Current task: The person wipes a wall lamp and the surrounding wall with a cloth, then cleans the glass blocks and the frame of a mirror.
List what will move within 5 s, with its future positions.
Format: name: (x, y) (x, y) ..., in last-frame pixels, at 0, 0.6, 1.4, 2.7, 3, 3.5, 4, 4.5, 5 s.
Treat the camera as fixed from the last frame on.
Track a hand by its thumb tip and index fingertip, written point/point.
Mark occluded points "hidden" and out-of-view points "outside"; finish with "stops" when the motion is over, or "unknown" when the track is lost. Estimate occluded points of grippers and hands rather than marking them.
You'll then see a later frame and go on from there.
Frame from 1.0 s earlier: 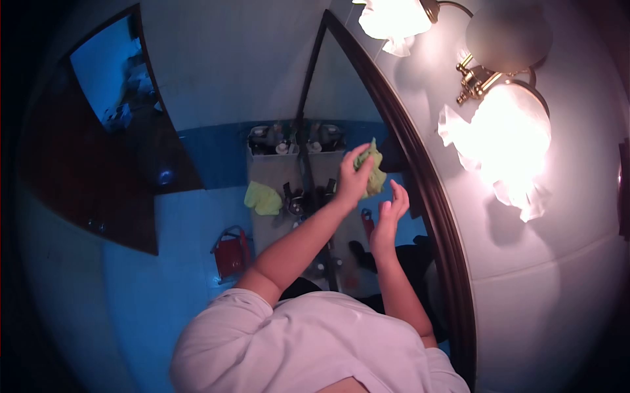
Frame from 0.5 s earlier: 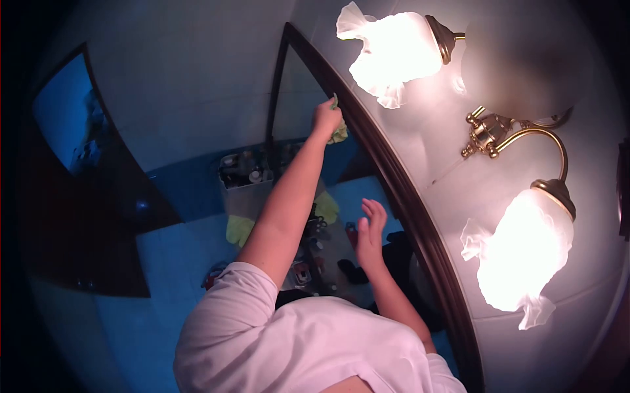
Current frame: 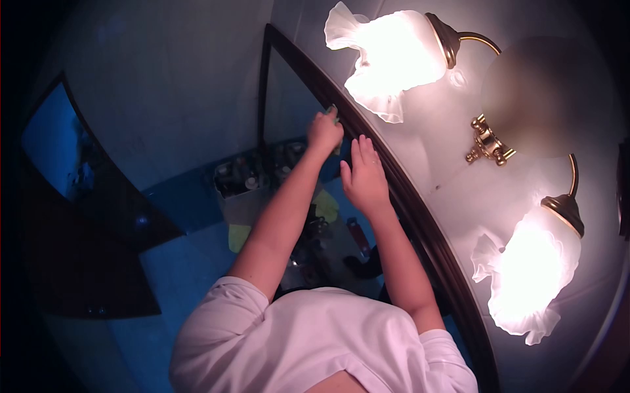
crumpled green cloth: (336, 124) (341, 134) (348, 150) (291, 303) (280, 309) (257, 292) (234, 232) (265, 203) (216, 291)
left hand: (336, 125)/(333, 109) (336, 125)/(330, 110) (340, 159)/(350, 137) (291, 304)/(277, 291) (279, 304)/(271, 296) (249, 292)/(254, 284) (222, 316)/(228, 313) (239, 357)/(241, 357) (210, 288)/(210, 284)
right hand: (345, 162)/(358, 140) (359, 185)/(373, 161) (349, 190)/(359, 164) (292, 306)/(282, 287) (289, 319)/(272, 290) (265, 299)/(247, 288) (239, 238)/(230, 221) (267, 208)/(263, 195) (219, 293)/(204, 284)

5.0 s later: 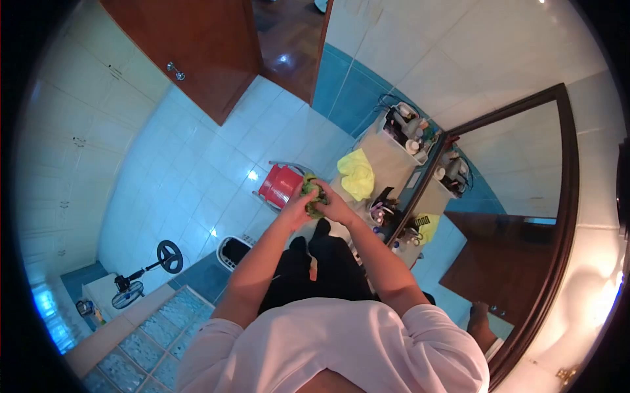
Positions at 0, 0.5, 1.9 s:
crumpled green cloth: (314, 196) (312, 173) (375, 130)
left hand: (314, 190)/(314, 182) (310, 168)/(309, 163) (287, 123)/(282, 125)
right hand: (315, 203)/(313, 179) (336, 180)/(337, 172) (377, 130)/(377, 122)

